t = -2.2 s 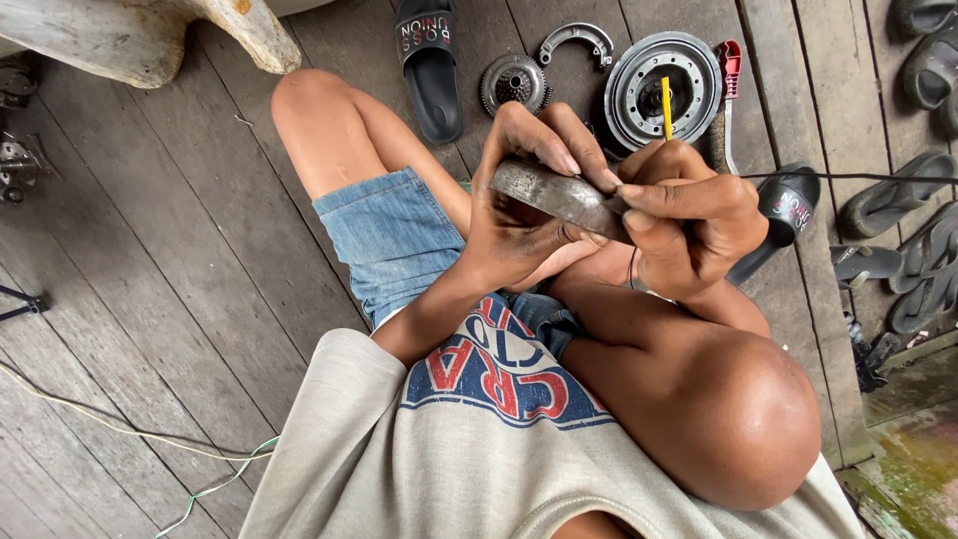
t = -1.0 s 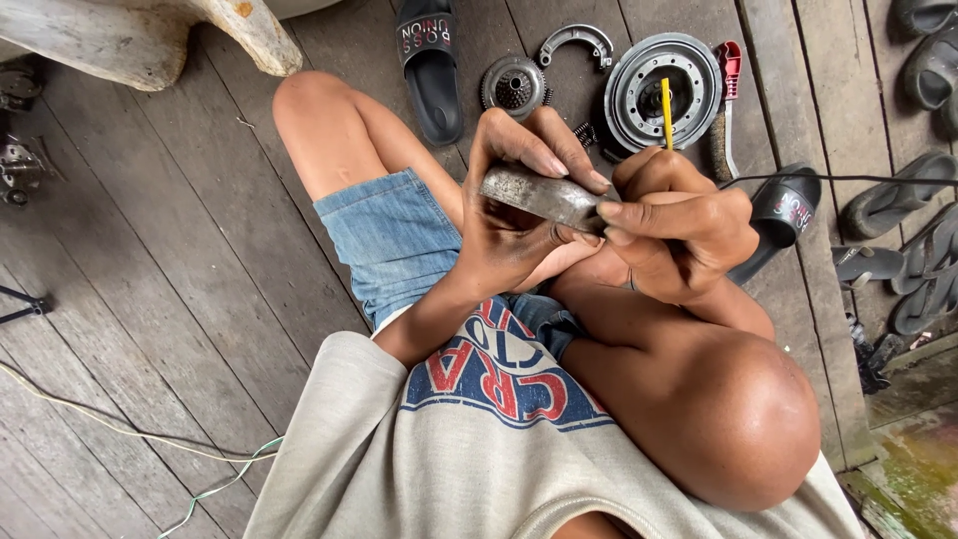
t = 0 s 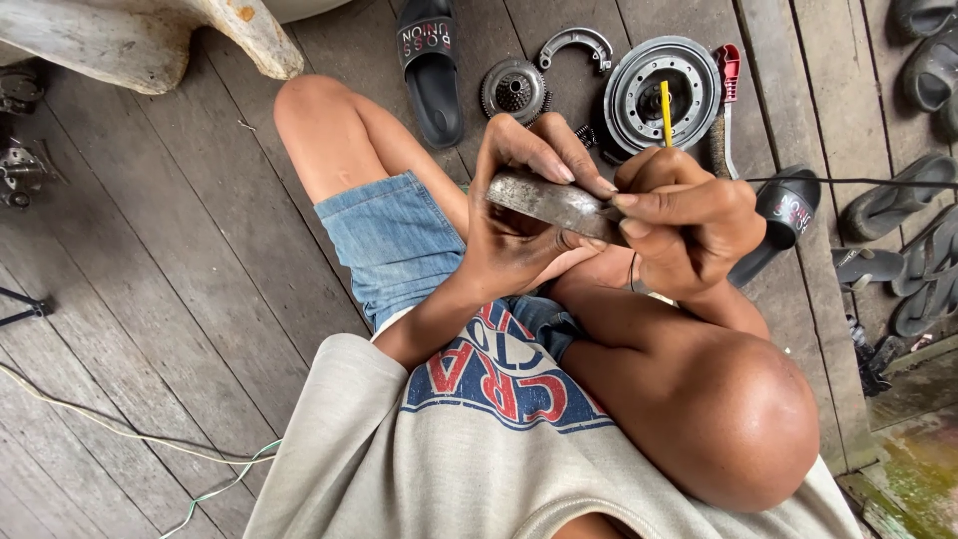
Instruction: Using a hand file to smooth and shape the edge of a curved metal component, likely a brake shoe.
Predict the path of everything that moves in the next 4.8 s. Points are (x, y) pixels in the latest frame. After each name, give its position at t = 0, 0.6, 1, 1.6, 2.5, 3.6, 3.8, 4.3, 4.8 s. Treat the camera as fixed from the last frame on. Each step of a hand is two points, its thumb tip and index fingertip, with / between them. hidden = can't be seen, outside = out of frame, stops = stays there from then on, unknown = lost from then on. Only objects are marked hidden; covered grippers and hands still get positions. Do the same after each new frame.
small piece of sandpaper: (612, 213) (602, 219) (608, 214) (609, 215) (611, 210) (598, 225) (603, 220) (597, 230) (602, 207)
right hand: (629, 214)/(637, 207) (621, 219)/(620, 214) (625, 214)/(630, 210) (622, 214)/(632, 211) (627, 209)/(633, 207) (615, 228)/(618, 222) (621, 219)/(629, 215) (619, 238)/(620, 227) (616, 209)/(625, 203)

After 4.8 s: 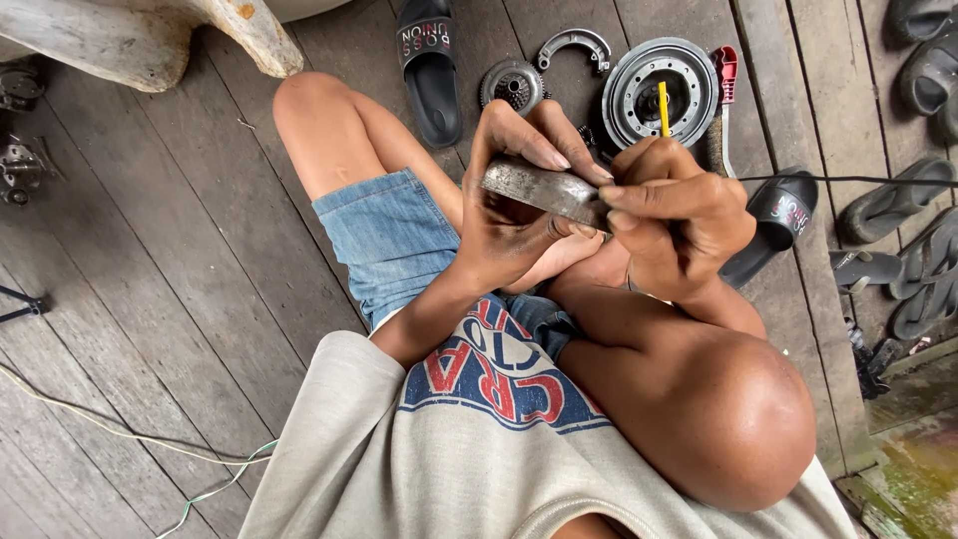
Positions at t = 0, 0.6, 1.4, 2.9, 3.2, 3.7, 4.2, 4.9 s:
small piece of sandpaper: (602, 205) (604, 215) (599, 205) (605, 217) (600, 224) (603, 210) (606, 211) (599, 217)
left hand: (600, 231)/(548, 162) (596, 231)/(559, 161) (597, 232)/(547, 159) (596, 234)/(562, 177) (594, 235)/(562, 174) (596, 231)/(560, 173) (591, 230)/(566, 175) (590, 220)/(562, 168)

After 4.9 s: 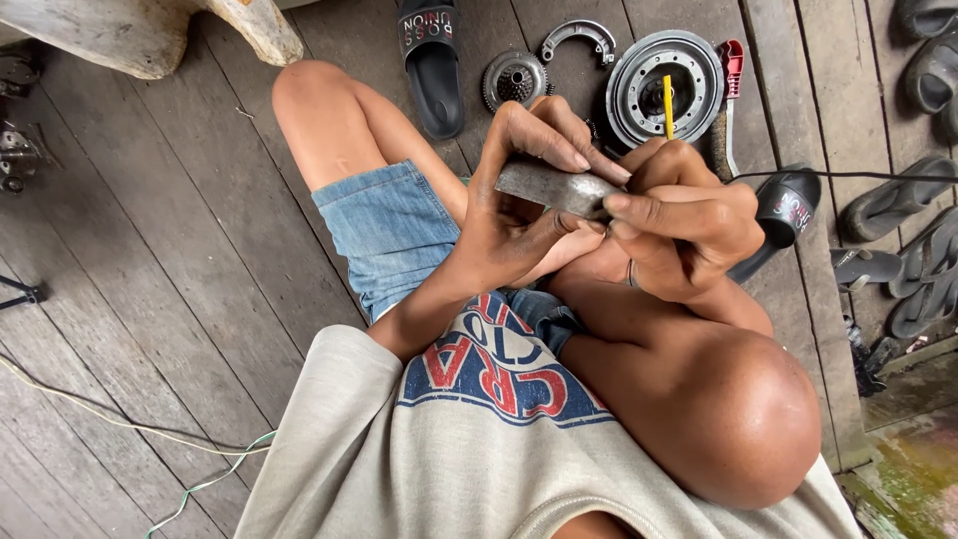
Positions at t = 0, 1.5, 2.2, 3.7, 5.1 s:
curved metal cover: (558, 189) (574, 197) (570, 201) (567, 200) (574, 204)
left hand: (598, 218)/(571, 164) (602, 218)/(589, 172) (600, 224)/(583, 175) (613, 224)/(592, 182) (609, 224)/(597, 189)
right hand: (618, 217)/(619, 213) (634, 201)/(641, 201) (635, 209)/(636, 202) (626, 208)/(634, 206) (632, 201)/(639, 197)

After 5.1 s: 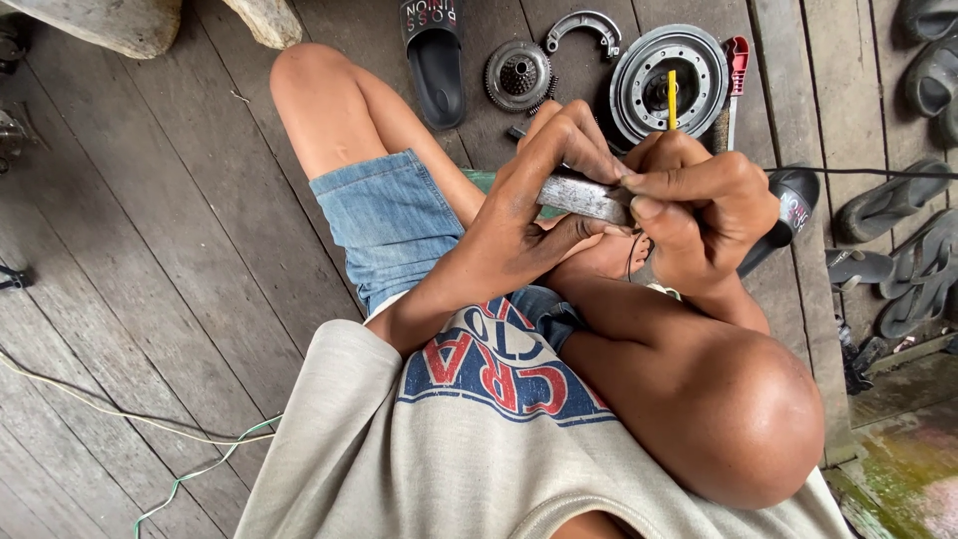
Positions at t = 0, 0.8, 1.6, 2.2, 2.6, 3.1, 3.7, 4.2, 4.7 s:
curved metal cover: (585, 199) (596, 209) (618, 212) (600, 189) (598, 258) (592, 255) (568, 246) (564, 249) (555, 278)
small piece of sandpaper: (623, 196) (632, 198) (654, 177) (661, 197) (714, 243) hidden hidden (654, 183) (672, 212)
left hand: (620, 220)/(610, 184) (619, 224)/(630, 187) (629, 188)/(621, 160) (637, 251)/(635, 110) (514, 180)/(598, 209) (513, 207)/(580, 237) (459, 448)/(532, 248) (510, 437)/(518, 275) (575, 311)/(543, 238)
right hand: (643, 197)/(650, 194) (651, 199)/(659, 197) (674, 182)/(685, 171) (691, 203)/(692, 193) (734, 243)/(728, 235) (622, 285)/(624, 314) (604, 200)/(606, 177) (672, 182)/(698, 138) (687, 213)/(680, 198)

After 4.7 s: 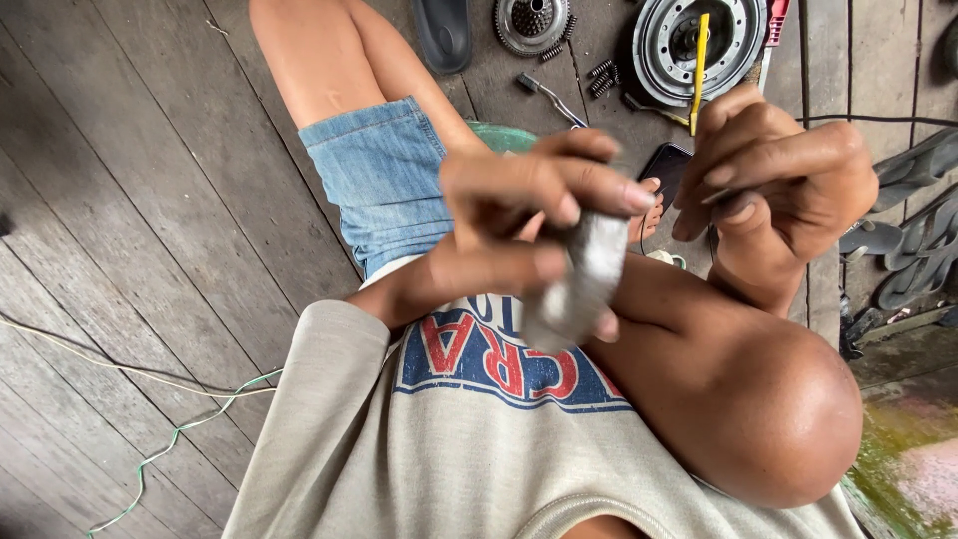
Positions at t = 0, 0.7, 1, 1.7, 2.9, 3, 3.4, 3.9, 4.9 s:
curved metal cover: (578, 269) (572, 180) (568, 201) (570, 206) (563, 209) (558, 206) (557, 198) (579, 202) (707, 212)
small piece of sandpaper: (717, 198) (651, 220) (641, 233) (635, 246) (631, 234) (624, 247) (626, 221) (639, 236) (745, 202)
left hand: (596, 306)/(567, 224) (658, 229)/(643, 171) (621, 279)/(627, 205) (625, 281)/(630, 207) (630, 279)/(621, 200) (626, 270)/(616, 200) (626, 254)/(612, 189) (656, 258)/(645, 197) (732, 265)/(748, 92)
right hand: (737, 202)/(727, 181) (650, 222)/(665, 200) (644, 240)/(678, 200) (651, 248)/(670, 245) (652, 248)/(673, 241) (650, 249)/(671, 241) (648, 228)/(669, 225) (643, 245)/(672, 243) (749, 225)/(798, 174)

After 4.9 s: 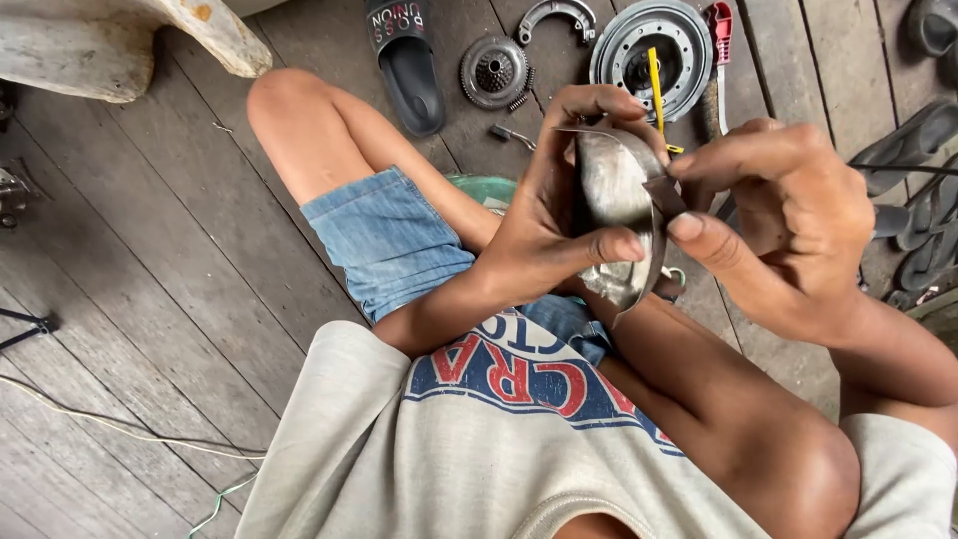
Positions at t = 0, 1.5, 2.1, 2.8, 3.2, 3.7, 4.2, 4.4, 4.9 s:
curved metal cover: (620, 210) (635, 238) (633, 246) (632, 243) (638, 249) (639, 256) (624, 239) (631, 250) (623, 248)
small piece of sandpaper: (665, 196) (670, 233) (670, 230) (657, 244) (665, 232) (655, 228) (643, 248) (655, 234) (649, 247)
left hand: (650, 252)/(630, 104) (667, 284)/(660, 166) (663, 283)/(653, 177) (668, 281)/(647, 178) (666, 283)/(654, 180) (657, 334)/(641, 181) (666, 292)/(627, 160) (670, 307)/(633, 170) (669, 294)/(618, 169)
right hand: (674, 215)/(702, 164) (687, 224)/(683, 222) (690, 224)/(681, 215) (675, 234)/(673, 233) (692, 227)/(682, 222) (686, 232)/(668, 222) (664, 253)/(659, 239) (685, 233)/(670, 226) (670, 239)/(661, 238)

